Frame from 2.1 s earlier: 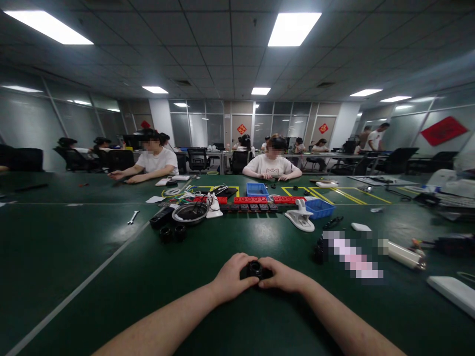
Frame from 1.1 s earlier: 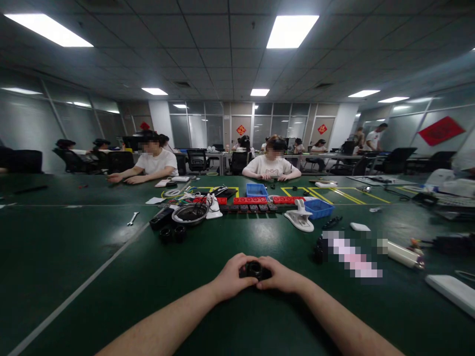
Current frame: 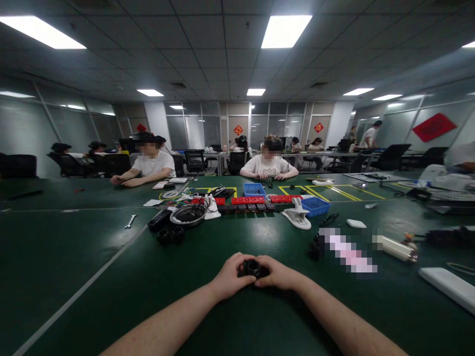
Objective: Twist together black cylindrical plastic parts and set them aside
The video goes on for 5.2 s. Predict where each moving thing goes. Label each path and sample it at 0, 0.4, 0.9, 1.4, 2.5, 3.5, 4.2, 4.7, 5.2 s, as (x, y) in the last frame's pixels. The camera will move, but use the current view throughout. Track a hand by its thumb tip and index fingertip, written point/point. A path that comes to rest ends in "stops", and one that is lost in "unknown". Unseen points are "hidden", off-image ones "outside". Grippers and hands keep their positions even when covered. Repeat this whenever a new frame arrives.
right hand: (256, 287)/(250, 271) (259, 285)/(252, 275) (250, 277)/(256, 267) (257, 282)/(253, 273) (256, 286)/(251, 270) (257, 289)/(250, 270) (250, 285)/(257, 271) (259, 281)/(254, 273) (251, 285)/(256, 271)

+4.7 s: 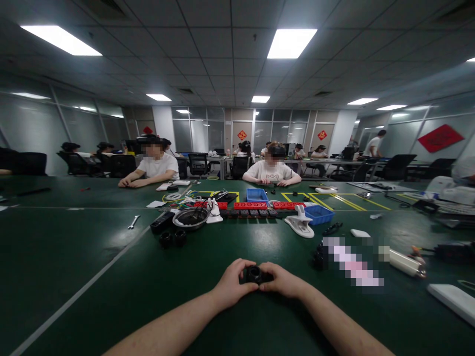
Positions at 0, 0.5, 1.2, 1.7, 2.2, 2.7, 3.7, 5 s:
black threaded cylindrical plastic body: (253, 274) (252, 275) (253, 274) (251, 274) (248, 276) (249, 276) (157, 255) (162, 251)
black plastic ring cap: (263, 277) (261, 279) (262, 278) (259, 277) (253, 273) (265, 259) (265, 268) (218, 259)
left hand: (255, 288)/(256, 268) (255, 287)/(252, 270) (257, 290)/(257, 270) (256, 285)/(250, 268) (257, 294)/(250, 269) (257, 291)/(252, 270) (166, 255)/(157, 252) (222, 268)/(222, 256)
right hand: (260, 289)/(255, 281) (252, 293)/(257, 279) (258, 294)/(251, 281) (250, 287)/(257, 279) (255, 274)/(254, 251) (264, 266)/(264, 252) (262, 274)/(261, 253) (263, 265)/(261, 249)

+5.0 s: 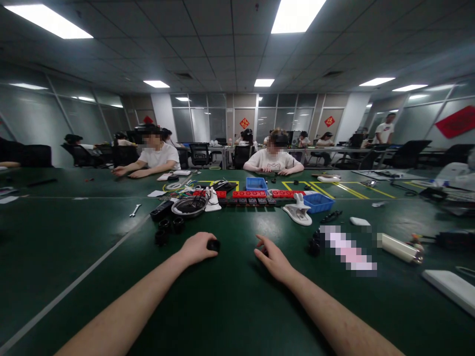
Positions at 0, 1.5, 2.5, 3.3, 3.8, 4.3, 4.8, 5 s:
black plastic ring cap: (213, 245) (157, 230) hidden (162, 231) stops
black cylindrical plastic connector with cap: (318, 237) (318, 237) (318, 237) (317, 239) (284, 230) (242, 257) (244, 255) (246, 254)
left hand: (217, 253)/(218, 242) (164, 235)/(158, 223) (164, 230)/(163, 242) (213, 263)/(207, 277) (215, 267)/(219, 248) (230, 280)/(229, 245) (245, 264)/(246, 250) (247, 264)/(251, 246)
right hand: (257, 251)/(256, 236) (257, 252)/(258, 235) (263, 240)/(265, 256) (313, 230)/(322, 235) (282, 224)/(284, 225) (254, 259)/(246, 240) (250, 267)/(244, 257) (252, 267)/(247, 258)

